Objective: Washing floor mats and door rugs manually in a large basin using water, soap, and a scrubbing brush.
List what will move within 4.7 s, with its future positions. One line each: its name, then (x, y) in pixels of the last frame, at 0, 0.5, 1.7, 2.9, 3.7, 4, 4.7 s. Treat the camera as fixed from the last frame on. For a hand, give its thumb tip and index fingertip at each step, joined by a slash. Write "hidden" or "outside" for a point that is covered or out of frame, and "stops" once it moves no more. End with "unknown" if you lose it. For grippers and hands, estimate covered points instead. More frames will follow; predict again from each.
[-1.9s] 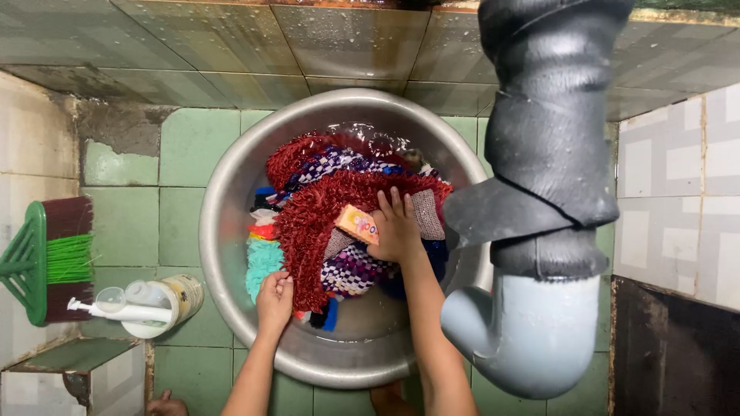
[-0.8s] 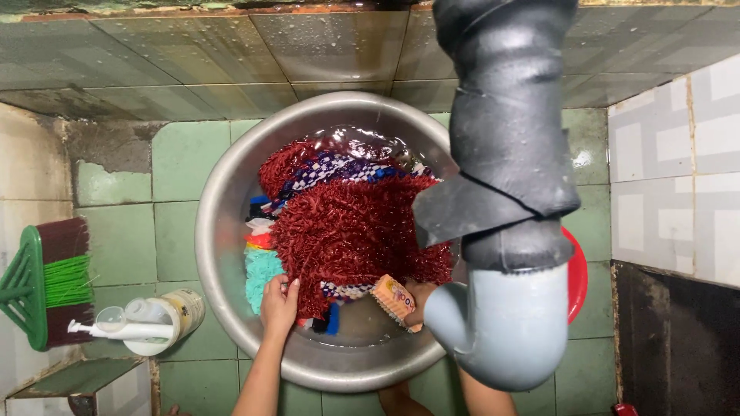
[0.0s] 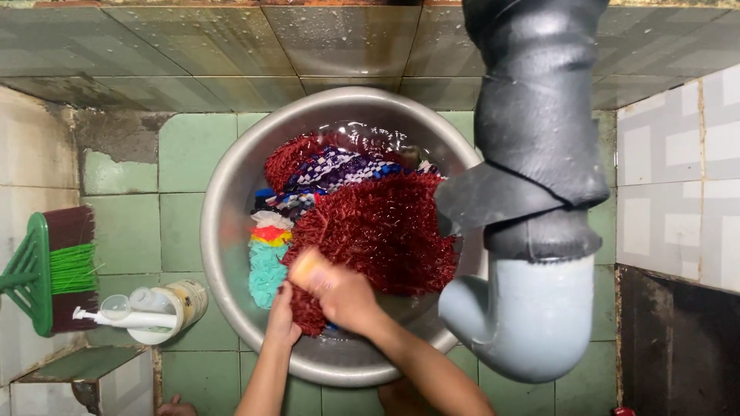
red shaggy mat: (372, 237) (378, 239) (385, 258) (361, 217) (360, 232) (370, 223) (358, 230)
orange scrubbing brush: (314, 273) (324, 257) (396, 212) (312, 266) (434, 206) (336, 264) (424, 208)
left hand: (289, 280)/(303, 273) (289, 283)/(303, 276) (343, 332)/(338, 319) (285, 271)/(305, 269) (280, 294)/(292, 295) (281, 285)/(302, 282) (286, 300)/(287, 304)
right hand: (324, 292)/(314, 274) (338, 277)/(316, 261) (395, 234)/(410, 201) (323, 287)/(303, 270) (423, 229)/(426, 207) (356, 241)/(350, 240) (425, 231)/(437, 221)

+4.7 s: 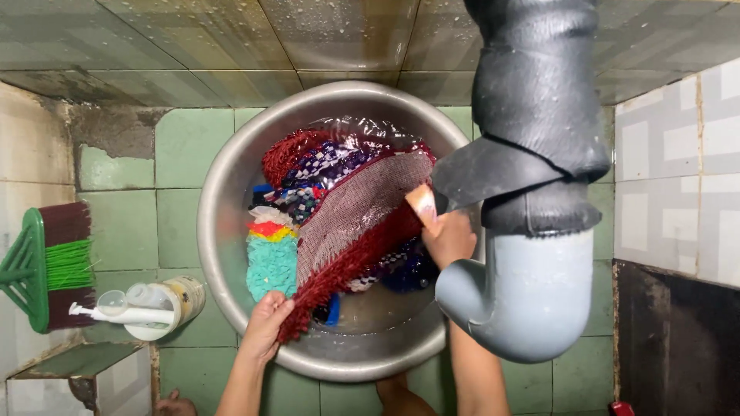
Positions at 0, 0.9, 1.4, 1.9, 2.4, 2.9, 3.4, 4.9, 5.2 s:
red shaggy mat: (358, 229) (340, 266) (347, 251) (319, 259) (344, 216) (344, 220) (359, 221) (363, 245) (353, 258)
orange scrubbing brush: (424, 208) (468, 234) (490, 247) (445, 242) (360, 257) (395, 242) (285, 295) (380, 317) (380, 317)
left hand: (286, 299)/(287, 302) (183, 341)/(143, 353) (231, 320)/(212, 327) (180, 263)/(174, 267) (271, 250)/(246, 240) (263, 266)/(266, 261) (293, 278)/(307, 279) (335, 327)/(334, 323) (231, 322)/(232, 318)
right hand: (426, 231)/(438, 221) (468, 319)/(490, 305) (508, 309)/(526, 280) (471, 261)/(486, 224) (388, 266)/(396, 241) (418, 263)/(424, 240) (330, 296)/(317, 268) (392, 283)/(403, 228) (476, 211)/(482, 199)

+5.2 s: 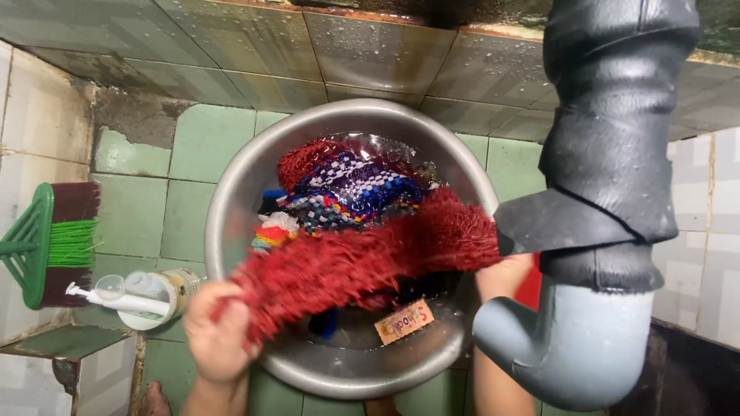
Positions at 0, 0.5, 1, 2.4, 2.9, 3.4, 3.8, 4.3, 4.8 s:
red shaggy mat: (364, 260) (337, 216) (342, 226) (349, 244) (392, 255) (369, 274) (396, 278) (400, 304) (395, 280)
left hand: (239, 310)/(240, 306) (309, 243)/(293, 217) (364, 291)/(364, 262) (346, 261)/(381, 259) (332, 249)/(346, 235) (358, 316)/(357, 286) (328, 261)/(343, 253) (357, 258)/(375, 249) (336, 261)/(350, 263)
right hand: (489, 226)/(497, 216) (409, 251)/(419, 222) (409, 280)/(401, 263) (406, 269)/(405, 266) (496, 240)/(488, 221) (390, 281)/(374, 266) (457, 280)/(420, 246) (409, 303)/(401, 268) (380, 306)/(388, 285)

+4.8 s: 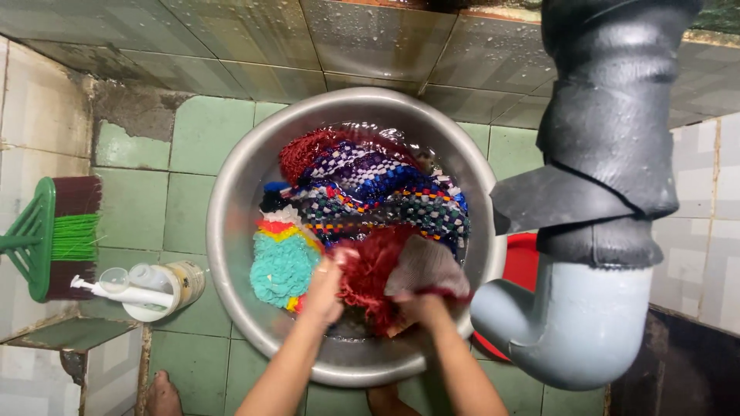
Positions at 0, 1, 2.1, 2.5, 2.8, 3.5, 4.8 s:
red shaggy mat: (395, 275) (392, 239) (376, 234) (337, 238) (350, 235) (333, 212) (313, 227)
bright blue knitted cloth: hidden hidden hidden hidden hidden (380, 279) (346, 274)
left hand: (337, 256)/(350, 258) (350, 324)/(361, 318) (321, 273)/(318, 281) (262, 242)/(261, 234) (358, 300)/(358, 263) (302, 252)/(312, 237) (304, 267)/(322, 259)
right hand: (381, 301)/(388, 280) (378, 246)/(384, 228) (394, 235)/(395, 230) (419, 268)/(428, 261) (436, 241)/(452, 222) (395, 303)/(394, 282) (377, 293)/(391, 287)

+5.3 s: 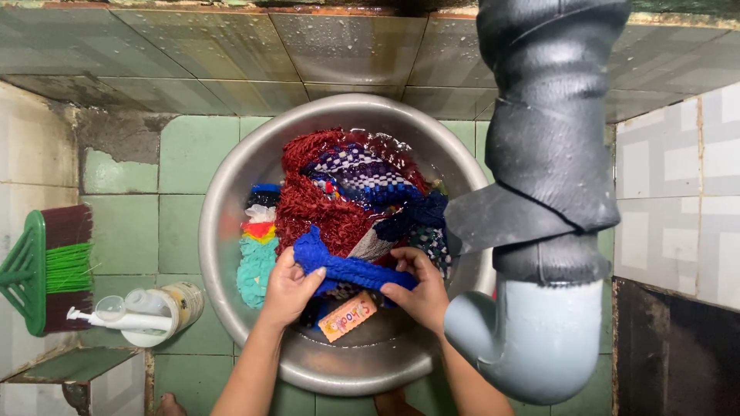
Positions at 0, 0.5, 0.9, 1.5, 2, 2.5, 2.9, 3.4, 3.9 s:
bright blue knitted cloth: (347, 268) (369, 237) (383, 222) (382, 229) (383, 237) (380, 232) (376, 241) stops
left hand: (324, 273)/(318, 249) (291, 251)/(299, 237) (318, 254)/(319, 246) (312, 329)/(311, 306) (335, 358)/(342, 339) (357, 296)/(360, 275) (291, 269)/(298, 242) outside outside
right hand: (384, 285)/(393, 256) (427, 263)/(429, 252) (402, 275)/(400, 270) (407, 286)/(404, 282) (430, 295)/(420, 285) (397, 303)/(396, 299) (406, 309)/(401, 299) (413, 313)/(407, 301) (416, 305)/(411, 296)

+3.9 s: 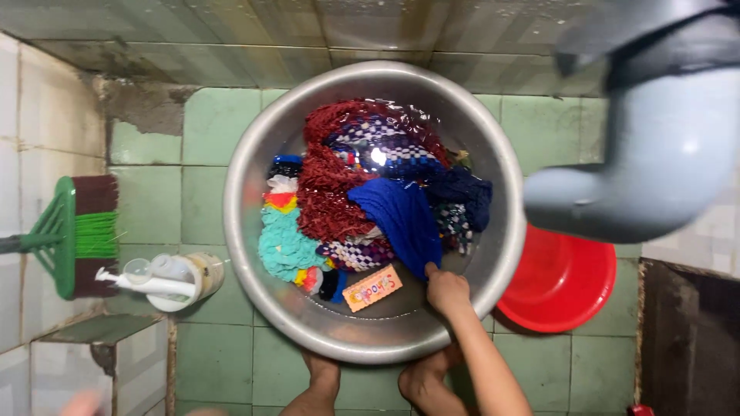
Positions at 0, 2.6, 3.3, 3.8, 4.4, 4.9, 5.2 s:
bright blue knitted cloth: (401, 220) (403, 219) (391, 208) (388, 223) (390, 249) (398, 238) (386, 251)
right hand: (437, 280)/(432, 273) (439, 287)/(438, 283) (412, 255)/(413, 249) (411, 265)/(419, 255) (409, 285)/(405, 279) (410, 258)/(409, 252) (440, 260)/(421, 249)

